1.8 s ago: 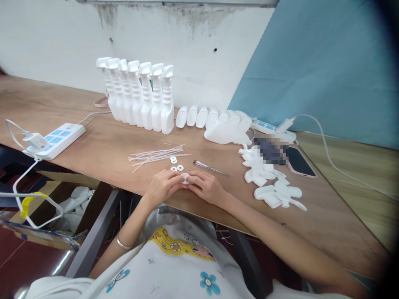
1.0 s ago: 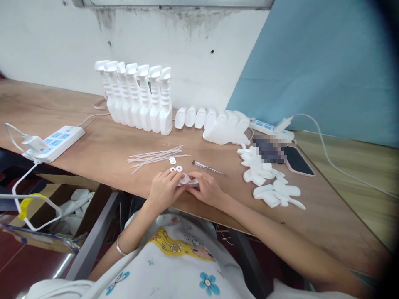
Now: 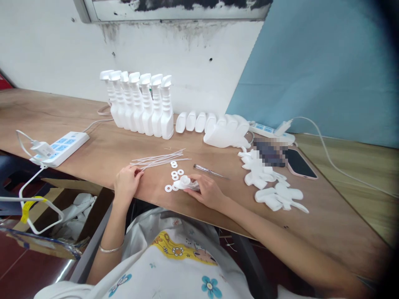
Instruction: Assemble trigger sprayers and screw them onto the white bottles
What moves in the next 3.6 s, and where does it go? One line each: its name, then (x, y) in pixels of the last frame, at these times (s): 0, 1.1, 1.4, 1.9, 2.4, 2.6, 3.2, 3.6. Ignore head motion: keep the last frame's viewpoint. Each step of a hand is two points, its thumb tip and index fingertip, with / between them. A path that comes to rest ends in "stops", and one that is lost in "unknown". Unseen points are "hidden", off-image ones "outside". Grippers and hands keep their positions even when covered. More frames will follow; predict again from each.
thin white dip tube: (161, 163) (170, 141) (168, 139) (167, 139) (178, 138) (181, 139) (174, 139) (178, 145)
left hand: (142, 172)/(141, 173) (186, 173)/(186, 174) (184, 172)/(186, 174) (185, 172)/(185, 174) (189, 175)/(185, 176) (188, 175)/(186, 177) (187, 176)/(184, 180) (187, 181)/(186, 178)
right hand: (187, 190)/(188, 178) (187, 190)/(188, 178) (187, 189)/(188, 178) (187, 190)/(188, 178) (186, 192)/(188, 179) (187, 191)/(188, 180) (187, 194)/(188, 183) (185, 138)/(186, 122)

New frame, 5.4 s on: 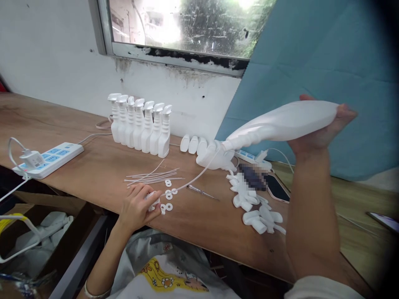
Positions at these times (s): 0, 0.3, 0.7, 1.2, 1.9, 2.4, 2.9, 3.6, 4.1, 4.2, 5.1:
white trigger sprayer head: (155, 202) (159, 208) (153, 206) (147, 197) (148, 195) (152, 195) (157, 201) (147, 181) (169, 157) (187, 156) (213, 159)
thin white dip tube: (197, 177) (191, 185) hidden hidden hidden hidden hidden hidden hidden hidden hidden
white plastic bottle: (288, 121) (261, 139) (209, 179) (202, 185) (199, 182) (198, 186) (199, 190) (196, 187) (196, 182) (203, 184) (212, 185)
left hand: (157, 201)/(162, 194) (163, 206)/(169, 196) (165, 202)/(157, 196) (157, 186)/(153, 186) (158, 188)/(152, 186) (164, 197)/(157, 191) (165, 203)/(162, 195) (155, 192)/(140, 170) (192, 160)/(178, 143) (207, 160)/(195, 143) (219, 179)/(206, 163)
right hand: (350, 105)/(300, 104) (308, 118)/(272, 114) (249, 171)/(231, 156) (221, 200)/(220, 167) (218, 186)/(218, 174) (218, 179)/(215, 175) (213, 180)/(211, 187) (220, 187)/(215, 177) (210, 185)/(197, 183) (212, 183)/(199, 182) (213, 183)/(201, 179)

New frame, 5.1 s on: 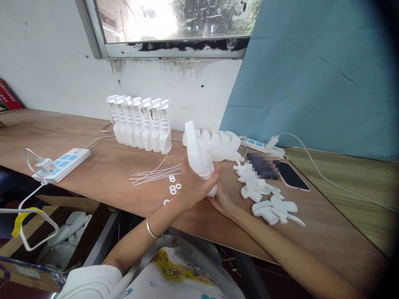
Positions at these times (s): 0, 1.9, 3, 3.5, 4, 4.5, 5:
white trigger sprayer head: (196, 151) (96, 106) stops
white plastic bottle: (209, 179) (109, 138) stops
white trigger sprayer head: hidden hidden (212, 175) (187, 200) stops
white ring gasket: (166, 203) (166, 203) (166, 200) (184, 198) (186, 196) (186, 195) (188, 198)
left hand: (218, 171)/(203, 157) (116, 159)/(106, 158) (169, 203)/(168, 198) (184, 202)/(186, 194) (185, 204)/(187, 198) stops
right hand: (215, 176)/(204, 173) (215, 180)/(212, 174) (210, 182)/(212, 174) (189, 206)/(188, 195) (191, 205)/(190, 201) (191, 204)/(187, 202) (192, 205)/(190, 196)

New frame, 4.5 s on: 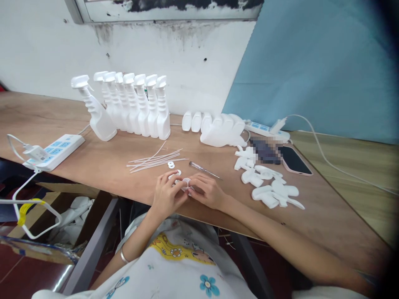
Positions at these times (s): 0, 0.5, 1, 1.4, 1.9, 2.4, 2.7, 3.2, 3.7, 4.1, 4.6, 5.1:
white trigger sprayer head: (186, 185) (188, 187) (189, 188) (185, 191) (159, 176) (165, 179) (167, 181) stops
thin white dip tube: hidden hidden hidden hidden hidden (161, 161) (183, 143) (183, 146) (181, 146) (180, 147) (179, 147) (181, 150)
left hand: (186, 190)/(187, 187) (187, 192)/(188, 184) (189, 191)/(191, 183) (186, 192)/(184, 186) (163, 176)/(160, 173) (167, 179)/(167, 172) (173, 182)/(168, 174) stops
right hand: (191, 191)/(187, 189) (192, 192)/(190, 182) (199, 185)/(192, 177) (194, 167)/(189, 161) (179, 150)/(176, 147) (181, 153)/(180, 156) (178, 155)/(181, 156) (170, 161)/(176, 160) (169, 162)/(174, 160) (169, 165)/(174, 161) (166, 173)/(170, 166) (168, 170)/(170, 175)

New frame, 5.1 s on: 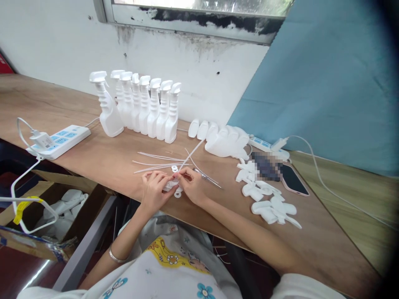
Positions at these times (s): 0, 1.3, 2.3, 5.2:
thin white dip tube: (190, 154) (191, 154) (197, 153) (200, 160)
small metal screwdriver: (209, 178) (214, 189) (213, 185) (213, 185)
right hand: (176, 173)/(176, 178) (201, 165)/(200, 166) (187, 134)/(185, 122) unknown

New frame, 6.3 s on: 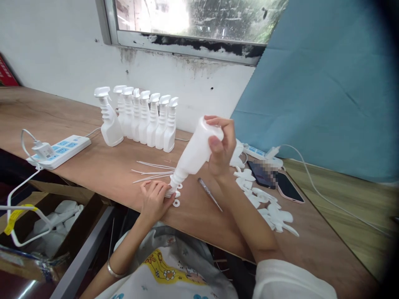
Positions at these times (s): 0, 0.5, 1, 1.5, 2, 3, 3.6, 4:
white plastic bottle: (197, 149) (195, 151) (194, 152) (193, 152) (178, 153) (190, 154) (181, 152) (180, 151)
left hand: (173, 192)/(171, 189) (172, 191)/(167, 182) (172, 191)/(169, 186) (172, 191)/(169, 183) (172, 191)/(167, 185) (173, 192)/(168, 178) stops
right hand: (213, 136)/(212, 125) (210, 141)/(204, 128) (213, 147)/(202, 130) (209, 147)/(201, 130) (192, 147)/(184, 130) (195, 158)/(186, 128) (194, 147)/(192, 128) (202, 142)/(193, 132)

